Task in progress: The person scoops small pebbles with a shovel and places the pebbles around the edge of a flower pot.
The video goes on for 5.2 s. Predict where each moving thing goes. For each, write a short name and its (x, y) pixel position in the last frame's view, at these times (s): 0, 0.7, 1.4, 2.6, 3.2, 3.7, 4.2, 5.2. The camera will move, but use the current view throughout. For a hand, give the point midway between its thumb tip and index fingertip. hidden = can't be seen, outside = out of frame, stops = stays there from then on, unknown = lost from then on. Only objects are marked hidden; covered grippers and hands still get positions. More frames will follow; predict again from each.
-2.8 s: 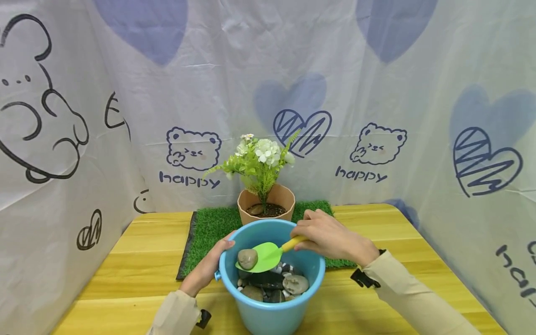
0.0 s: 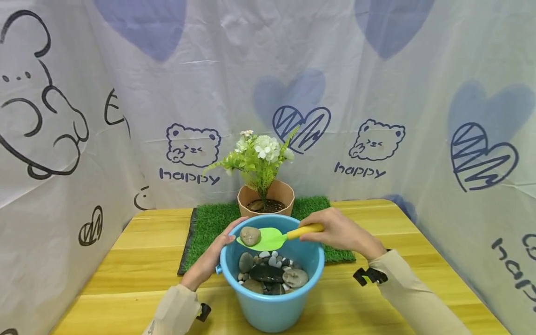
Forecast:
green shovel with yellow handle: (281, 238) (288, 226) (292, 214) (288, 201) (282, 202) (279, 204) (278, 204) (282, 199)
round brown pebble: (250, 235) (258, 224) (264, 208) (263, 198) (257, 202) (255, 209) hidden hidden
right hand: (295, 232) (301, 223) (305, 212) (296, 199) (290, 198) (285, 200) (284, 202) (290, 196)

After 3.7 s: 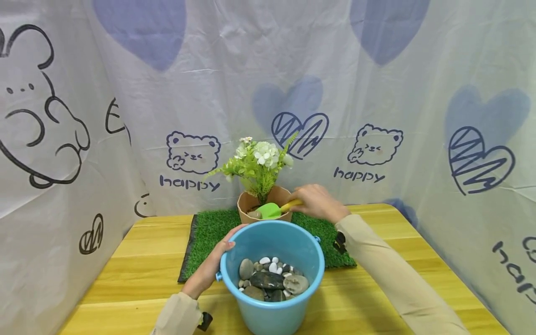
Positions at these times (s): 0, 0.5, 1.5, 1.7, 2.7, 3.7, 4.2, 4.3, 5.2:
green shovel with yellow handle: (279, 209) (278, 210) (281, 205) (282, 205) (285, 205) (281, 213) (284, 225) (283, 229) (278, 242)
right hand: (285, 206) (284, 207) (290, 202) (291, 202) (297, 205) (292, 214) (295, 223) (295, 225) (285, 232)

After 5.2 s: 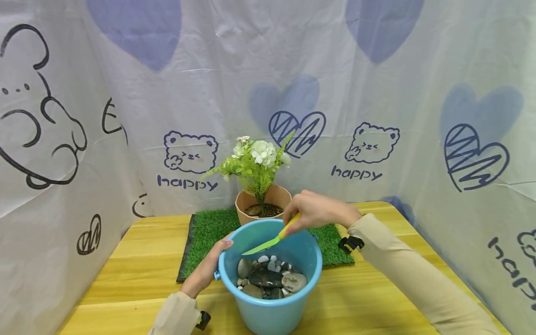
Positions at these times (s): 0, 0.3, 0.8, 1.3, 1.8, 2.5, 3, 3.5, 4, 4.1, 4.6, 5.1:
green shovel with yellow handle: (276, 240) (276, 240) (275, 240) (277, 246) (272, 250) stops
right hand: (283, 230) (285, 231) (283, 228) (283, 234) (275, 237) (273, 241) (278, 242) stops

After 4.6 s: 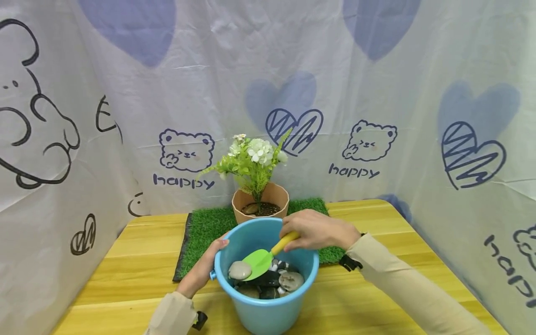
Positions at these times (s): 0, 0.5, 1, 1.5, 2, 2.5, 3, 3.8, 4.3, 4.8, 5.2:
green shovel with yellow handle: (268, 255) (268, 253) (271, 246) (276, 240) (282, 229) (288, 215) (291, 206) (289, 203) (286, 202) (281, 199) (278, 201)
oval light gray pebble: (240, 270) (240, 269) (241, 260) (245, 251) (251, 237) (258, 213) (270, 202) (273, 196) (272, 194) (273, 195) (271, 200)
right hand: (280, 244) (278, 240) (282, 233) (287, 229) (294, 222) (299, 212) (300, 206) (292, 206) (290, 205) (290, 199) (287, 197)

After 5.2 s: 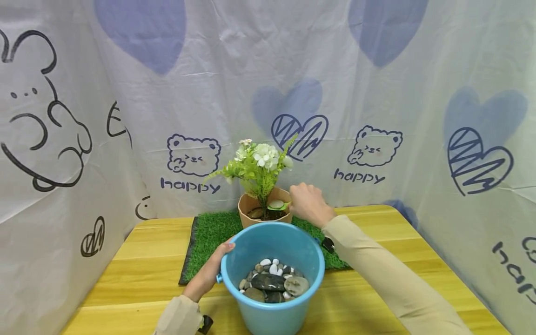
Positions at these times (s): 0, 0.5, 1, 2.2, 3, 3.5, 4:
green shovel with yellow handle: (284, 206) (285, 206) (285, 206) (284, 208) (288, 201) (290, 203) (297, 205)
right hand: (292, 202) (290, 205) (291, 205) (288, 204) (297, 196) (298, 201) (308, 209)

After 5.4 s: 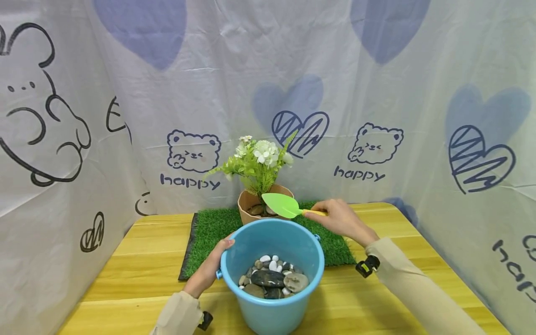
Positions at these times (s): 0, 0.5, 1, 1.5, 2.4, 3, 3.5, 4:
green shovel with yellow handle: (295, 210) (291, 213) (290, 213) (286, 226) (287, 234) (292, 241) (290, 243) (291, 247)
right hand: (303, 215) (300, 216) (298, 216) (295, 222) (294, 221) (292, 227) (291, 225) (295, 224)

